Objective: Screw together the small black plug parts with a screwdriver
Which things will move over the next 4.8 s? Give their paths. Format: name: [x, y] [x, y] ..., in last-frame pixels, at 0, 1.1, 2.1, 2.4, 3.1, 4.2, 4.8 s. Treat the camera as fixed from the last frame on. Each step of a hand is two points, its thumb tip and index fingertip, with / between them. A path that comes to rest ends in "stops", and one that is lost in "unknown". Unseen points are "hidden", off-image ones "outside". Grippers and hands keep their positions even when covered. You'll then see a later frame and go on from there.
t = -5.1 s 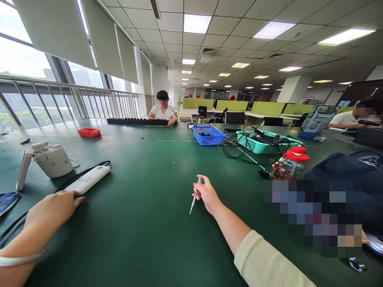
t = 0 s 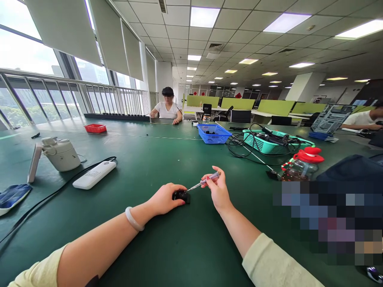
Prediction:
slim silver screwdriver: [203, 182] [203, 182] [201, 185] [202, 185] [201, 187] [190, 189] [192, 187]
black plug insert with metal pins: hidden hidden hidden hidden [189, 202] [180, 227] [180, 227]
left hand: [192, 200]/[196, 190] [196, 199]/[198, 192] [197, 199]/[198, 190] [196, 199]/[198, 190] [192, 199]/[198, 190] [193, 202]/[197, 198] [193, 202]/[200, 193]
right hand: [215, 174]/[221, 167] [212, 173]/[219, 165] [211, 178]/[217, 173] [212, 177]/[217, 174] [211, 179]/[216, 174] [199, 190]/[193, 176] [202, 186]/[196, 176]

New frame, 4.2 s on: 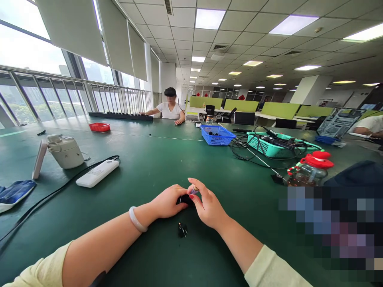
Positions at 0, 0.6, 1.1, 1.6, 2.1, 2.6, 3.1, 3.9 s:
slim silver screwdriver: [193, 190] [195, 188] [207, 184] [204, 184] [202, 187] [201, 189] [196, 194] [198, 189]
left hand: [196, 203]/[200, 199] [196, 204]/[202, 195] [196, 203]/[201, 189] [196, 203]/[201, 190] stops
right hand: [202, 192]/[196, 177] [205, 187]/[199, 178] [217, 178]/[221, 167] [211, 179]/[214, 168] [210, 182]/[212, 170] [207, 183]/[208, 172] [207, 191]/[202, 182] [210, 187]/[206, 179]

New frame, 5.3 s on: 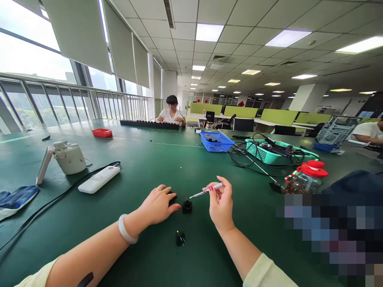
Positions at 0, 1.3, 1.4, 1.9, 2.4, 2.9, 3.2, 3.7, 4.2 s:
slim silver screwdriver: [206, 191] [214, 187] [212, 189] [210, 191] stops
black plug housing: [172, 200] [168, 212] [148, 215] [85, 203] [84, 201] [71, 204] [71, 203] [82, 199] [82, 199]
left hand: [187, 203]/[187, 192] [179, 214]/[181, 210] [160, 214]/[163, 210] [97, 202]/[103, 192] [100, 197]/[101, 188] [91, 205]/[91, 193] [83, 196]/[88, 191] unknown
right hand: [221, 185]/[224, 176] [228, 180]/[234, 173] [227, 180]/[232, 173] [221, 181]/[228, 173] stops

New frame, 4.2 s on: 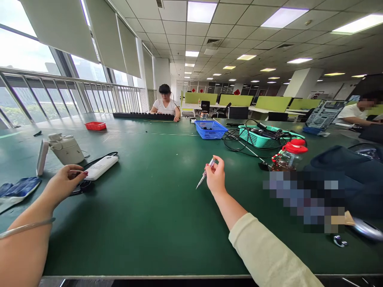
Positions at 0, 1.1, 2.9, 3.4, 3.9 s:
left hand: [100, 170]/[95, 168] [102, 171]/[93, 173] [94, 177]/[98, 168] unknown

